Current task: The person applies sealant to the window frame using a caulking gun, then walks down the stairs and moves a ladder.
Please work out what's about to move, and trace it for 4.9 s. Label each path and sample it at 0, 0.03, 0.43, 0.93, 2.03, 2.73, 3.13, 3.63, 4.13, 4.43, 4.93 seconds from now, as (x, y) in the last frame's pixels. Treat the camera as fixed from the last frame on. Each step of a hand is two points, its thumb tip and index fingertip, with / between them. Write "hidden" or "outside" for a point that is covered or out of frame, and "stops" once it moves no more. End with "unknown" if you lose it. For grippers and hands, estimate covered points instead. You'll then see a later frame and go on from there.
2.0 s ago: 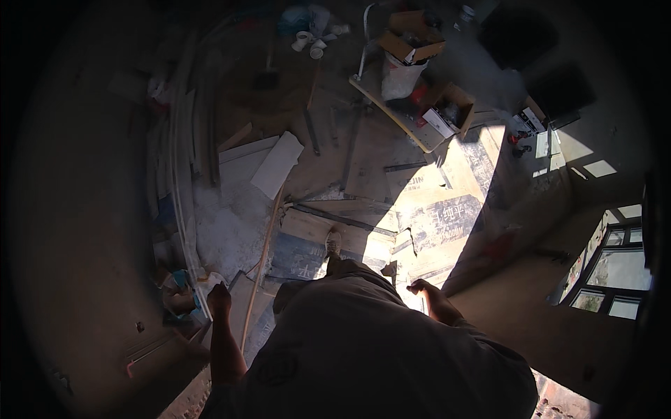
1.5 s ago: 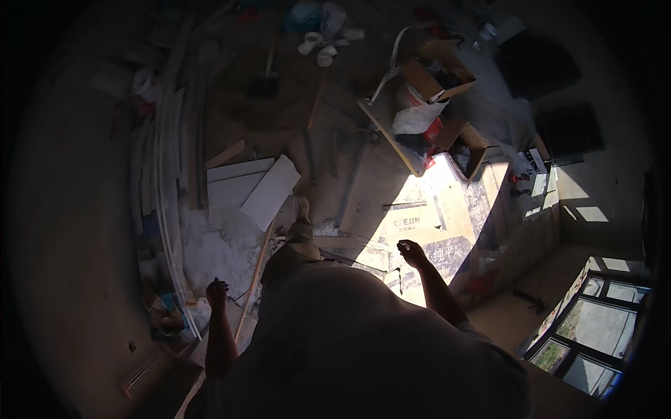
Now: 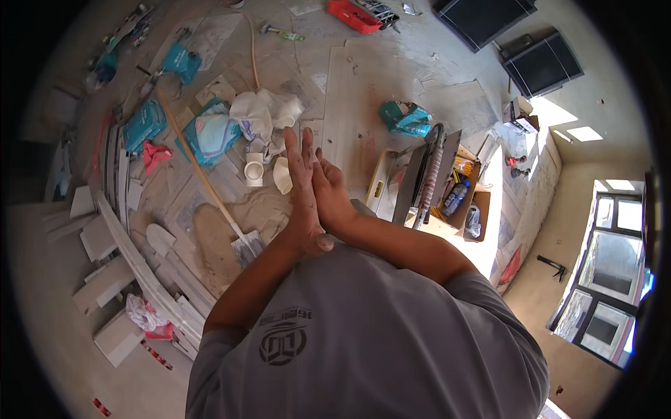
left hand: (316, 249)/(283, 149) (332, 242)/(296, 136) (315, 44)/(310, 15) outside outside outside outside outside outside outside outside
right hand: (307, 168)/(298, 170) (311, 154)/(301, 156) (361, 46)/(336, 49) outside (354, 6)/(353, 7) outside outside outside outside unknown

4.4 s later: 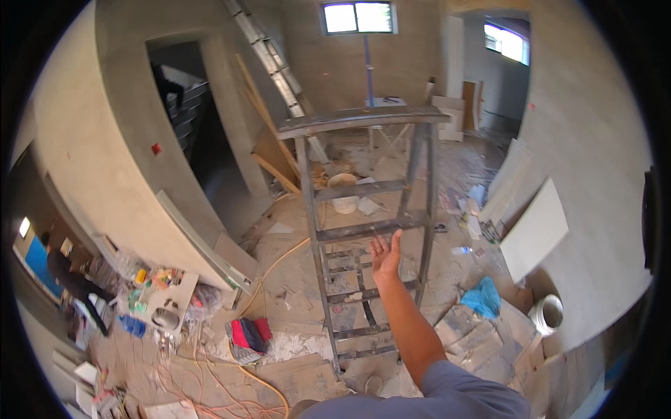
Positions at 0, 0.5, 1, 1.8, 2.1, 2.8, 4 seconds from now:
dark metal stepladder: (367, 230) (373, 218) (375, 198) (354, 199) (364, 177) (387, 176) (324, 134)
left hand: (270, 407)/(270, 407) (291, 393)/(291, 395) (258, 354)/(257, 358) (294, 332)/(297, 342) (306, 361)/(310, 370) (291, 333)/(300, 343) (238, 267)/(240, 268)
right hand: (399, 233)/(390, 233) (387, 192)/(382, 192) (381, 154)/(372, 153) (377, 150)/(365, 142) (385, 132)/(374, 126) (417, 113)/(407, 103) (288, 105)/(303, 96)

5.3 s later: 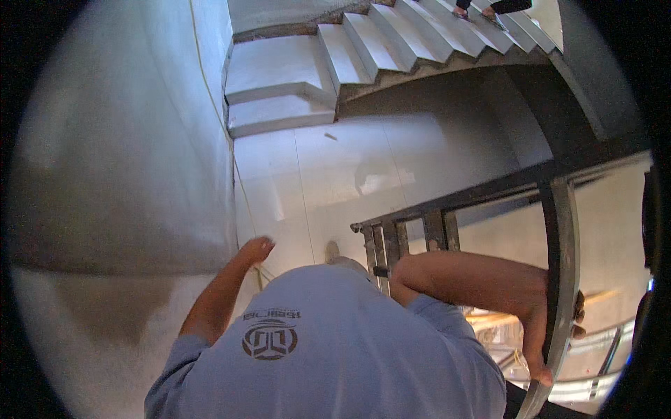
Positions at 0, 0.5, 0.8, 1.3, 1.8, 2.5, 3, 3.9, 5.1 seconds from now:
dark metal stepladder: (503, 233) (435, 81) (405, 38) (391, 23) outside outside outside outside outside
left hand: (269, 250)/(268, 247) (237, 210)/(234, 210) (245, 113)/(241, 120) (235, 52)/(230, 59) (233, 60)/(230, 70) (240, 68)/(236, 77) (284, 44)/(280, 52) (368, 7)/(367, 13) outside
right hand: (556, 380)/(579, 351) (531, 126)/(547, 116) (453, 14)/(476, 21) outside outside outside outside outside unknown

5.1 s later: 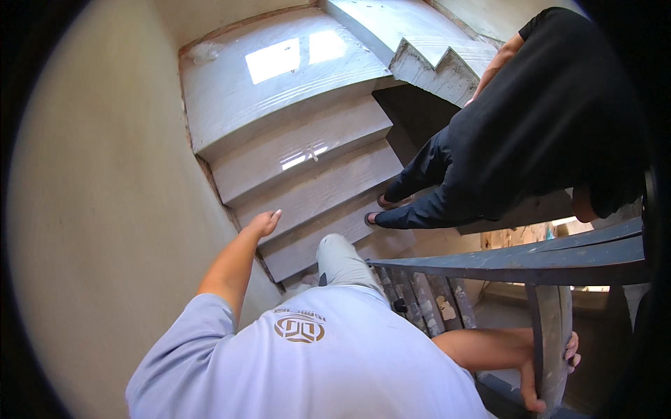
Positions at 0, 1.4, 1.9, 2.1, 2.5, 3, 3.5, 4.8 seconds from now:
dark metal stepladder: (503, 299) outside hidden hidden hidden hidden hidden hidden
left hand: (280, 210)/(274, 216) (222, 74)/(221, 81) (219, 24)/(218, 28) (211, 22)/(210, 27) outside outside outside outside/(466, 2)

